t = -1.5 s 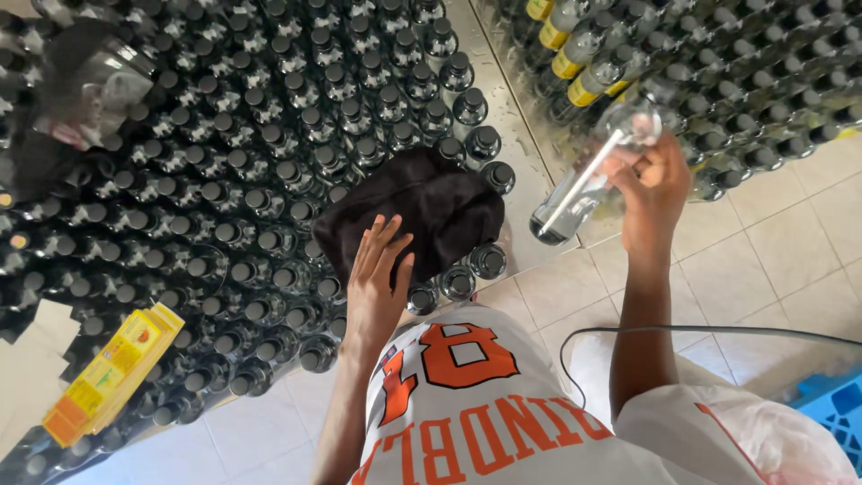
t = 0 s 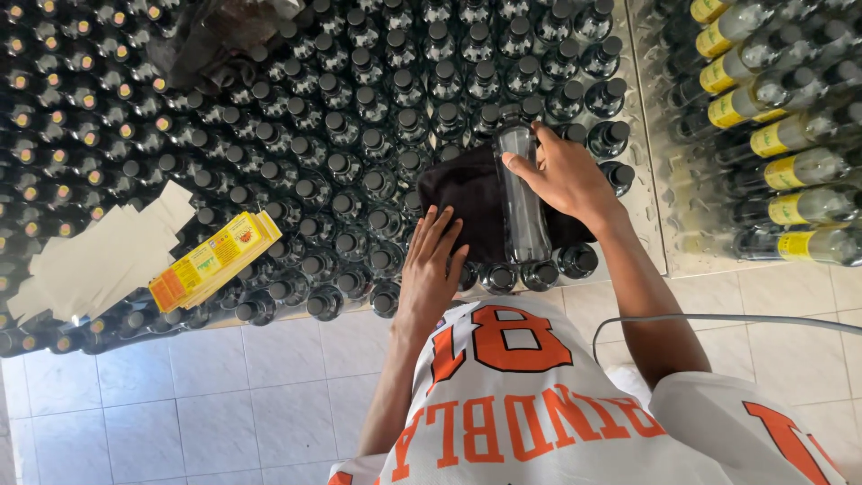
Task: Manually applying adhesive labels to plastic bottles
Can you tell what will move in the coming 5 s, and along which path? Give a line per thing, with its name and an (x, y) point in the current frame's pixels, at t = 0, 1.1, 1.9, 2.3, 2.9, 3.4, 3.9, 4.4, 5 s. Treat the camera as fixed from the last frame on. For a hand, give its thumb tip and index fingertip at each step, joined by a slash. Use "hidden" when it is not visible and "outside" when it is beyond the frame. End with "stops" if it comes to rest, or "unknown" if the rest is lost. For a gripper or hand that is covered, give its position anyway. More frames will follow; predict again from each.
yellow adhesive label: (211, 260) (205, 267) (450, 182) (585, 205) (569, 227) (543, 203) (555, 233) (574, 215) (515, 236)
white label backing paper: hidden hidden (455, 170) (568, 196) (557, 220) (520, 194) (542, 221) (565, 201) (502, 229)
left hand: (469, 245)/(460, 221) (264, 260)/(241, 236) (411, 206)/(401, 198) (522, 213)/(514, 197) (539, 221)/(532, 196) (493, 205)/(489, 179) (531, 219)/(500, 179) (579, 281)/(569, 212) (480, 229)/(503, 214)
right hand: (509, 162)/(535, 131) (576, 178)/(590, 146) (513, 206)/(523, 176) (529, 215)/(546, 172) (534, 228)/(545, 191) (584, 209)/(587, 202) (587, 220)/(579, 197) (597, 219)/(597, 213) (523, 242)/(515, 232)

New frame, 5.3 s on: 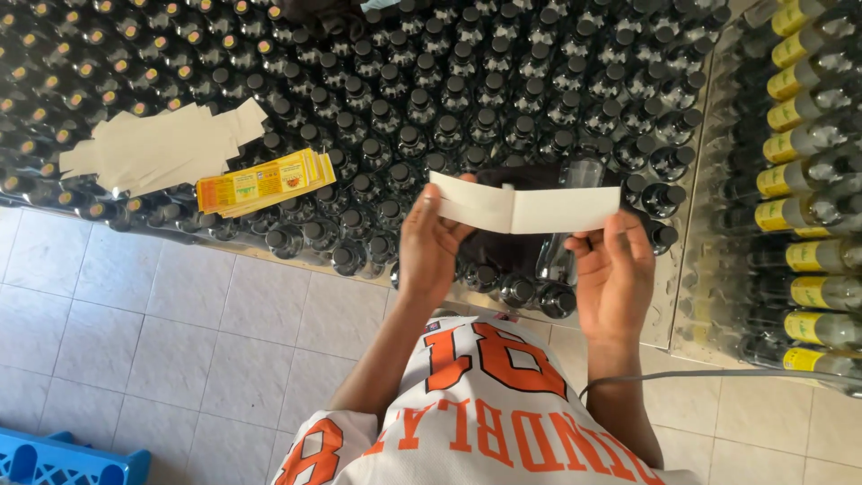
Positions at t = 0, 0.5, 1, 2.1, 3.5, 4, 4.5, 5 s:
yellow adhesive label: (566, 210) (688, 204) (685, 239) (560, 202) (584, 208) stops
white label backing paper: (471, 203) (232, 137) (153, 143) stops
left hand: (431, 190)/(451, 179) (152, 158)/(162, 135) (62, 143)/(36, 148) (523, 196)/(530, 191) (561, 198)/(550, 184) stops
right hand: (613, 222)/(604, 218) (733, 236)/(740, 207) (733, 261)/(736, 236) (572, 273)/(557, 264) (596, 207)/(604, 215) (597, 200)/(601, 207) stops

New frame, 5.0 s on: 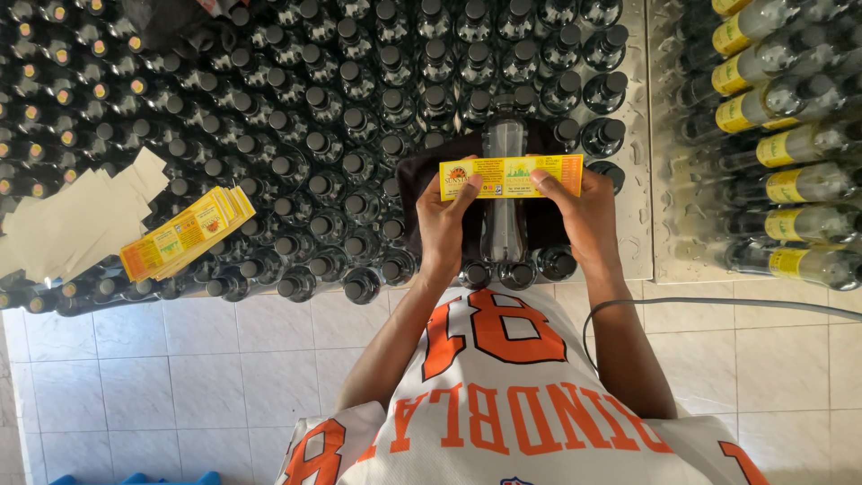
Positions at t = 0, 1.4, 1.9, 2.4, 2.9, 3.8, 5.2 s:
clear plastic bottle with black cap: (504, 185) (504, 185) (504, 185) (504, 181) (537, 157) (554, 149) (534, 169)
yellow adhesive label: (510, 178) (511, 175) (510, 174) (513, 172) (539, 187) (546, 195) (554, 216)
left hand: (480, 174)/(475, 166) (482, 174)/(473, 175) (482, 174)/(473, 174) (484, 173)/(478, 174) (506, 182)/(493, 170) (519, 205)/(501, 182) (486, 205)/(499, 165)
right hand: (519, 171)/(530, 180) (520, 169)/(531, 178) (520, 169)/(531, 179) (522, 172)/(537, 182) (548, 181)/(566, 169) (511, 239)/(529, 188) (498, 216)/(552, 176)

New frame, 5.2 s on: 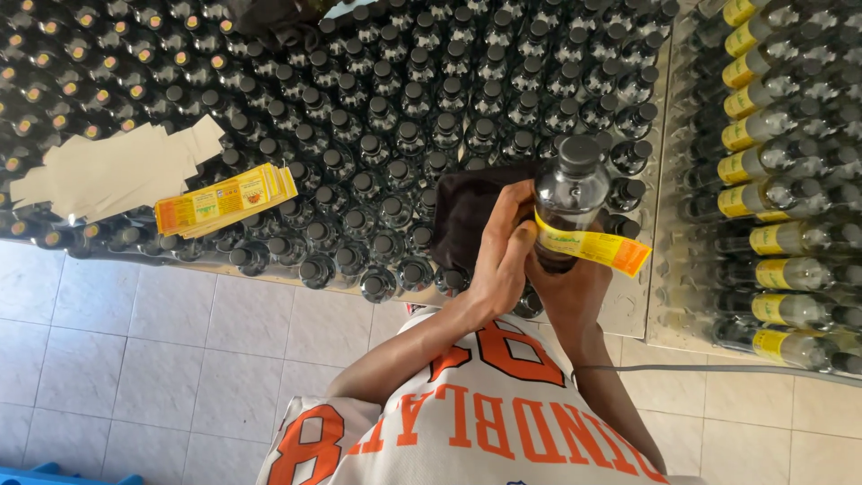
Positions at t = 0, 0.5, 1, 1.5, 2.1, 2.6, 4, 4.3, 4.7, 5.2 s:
clear plastic bottle with black cap: (567, 202) (542, 210) (523, 217) (524, 222) (534, 218) (524, 217) (518, 223) (507, 230) (510, 224) (525, 217)
yellow adhesive label: (582, 244) (559, 249) (539, 231) (540, 228) (543, 237) (533, 236) (524, 229) (516, 236) (517, 225) (531, 225)
left hand: (529, 219)/(546, 187) (520, 207)/(532, 171) (513, 188)/(514, 169) (563, 259)/(535, 185) (581, 258)/(514, 166) (573, 262)/(529, 194) (554, 234)/(531, 192) (536, 220)/(515, 191) (557, 233)/(526, 190) (581, 252)/(544, 207)
right hand: (525, 239)/(582, 212) (499, 250)/(558, 213) (497, 282)/(519, 228) (522, 273)/(520, 239) (523, 282)/(544, 255) (514, 279)/(551, 244) (531, 254)/(566, 237) (519, 260)/(556, 240) (526, 250)/(559, 239) (554, 249)/(571, 232)

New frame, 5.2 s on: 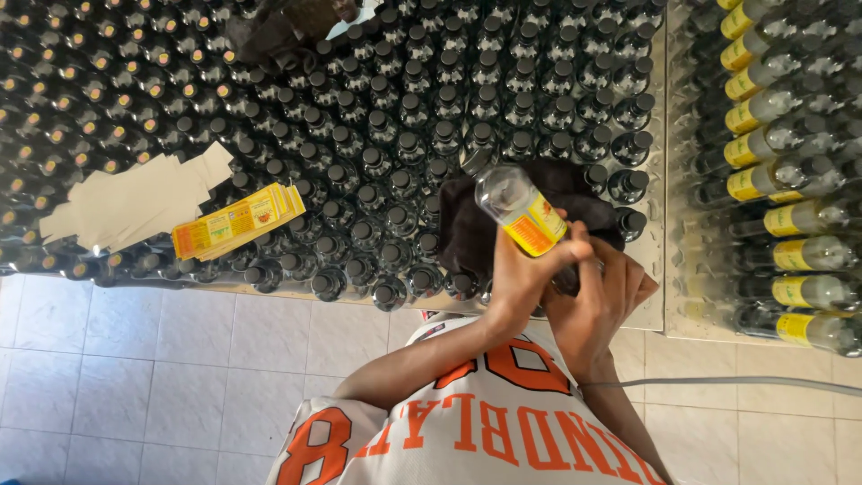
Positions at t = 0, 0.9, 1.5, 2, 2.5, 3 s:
clear plastic bottle with black cap: (528, 220) (677, 292) (736, 318) (731, 286) (745, 276) (756, 223)
yellow adhesive label: (535, 226) (681, 289) (729, 311) (725, 280) (755, 268) (759, 220)
left hand: (587, 250)/(548, 207) (651, 329)/(653, 263) (603, 287)/(601, 233) (546, 257)/(520, 209) stops
right hand: (559, 249)/(575, 231) (762, 298)/(778, 249) (767, 313)/(794, 302) (760, 286)/(778, 276) (767, 278)/(786, 266) (782, 225)/(794, 210)

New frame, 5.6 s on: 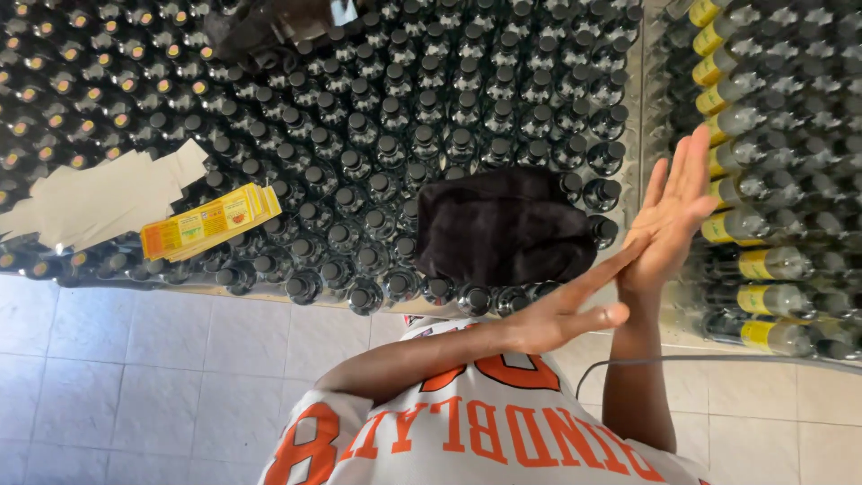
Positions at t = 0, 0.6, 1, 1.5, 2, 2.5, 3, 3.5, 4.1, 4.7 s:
clear plastic bottle with black cap: (601, 232) (601, 232) (600, 232) (664, 245) (588, 224) (520, 215) (521, 221) (518, 210) (508, 215) (505, 215)
left hand: (612, 311)/(641, 245) (466, 254)/(482, 238) (451, 242)/(463, 233) (484, 254)/(494, 242) (471, 265)/(479, 246) (443, 268)/(449, 250) (457, 273)/(467, 256) (460, 273)/(470, 255) (460, 269)/(467, 252) (407, 240)/(412, 223)
right hand: (705, 205)/(700, 141) (662, 203)/(662, 179) (578, 260)/(601, 223) (643, 250)/(688, 234) (612, 222)/(607, 205) (563, 187)/(529, 174) (546, 199)/(524, 181) (488, 209)/(550, 169) (489, 214)/(540, 177) (481, 216)/(539, 173)

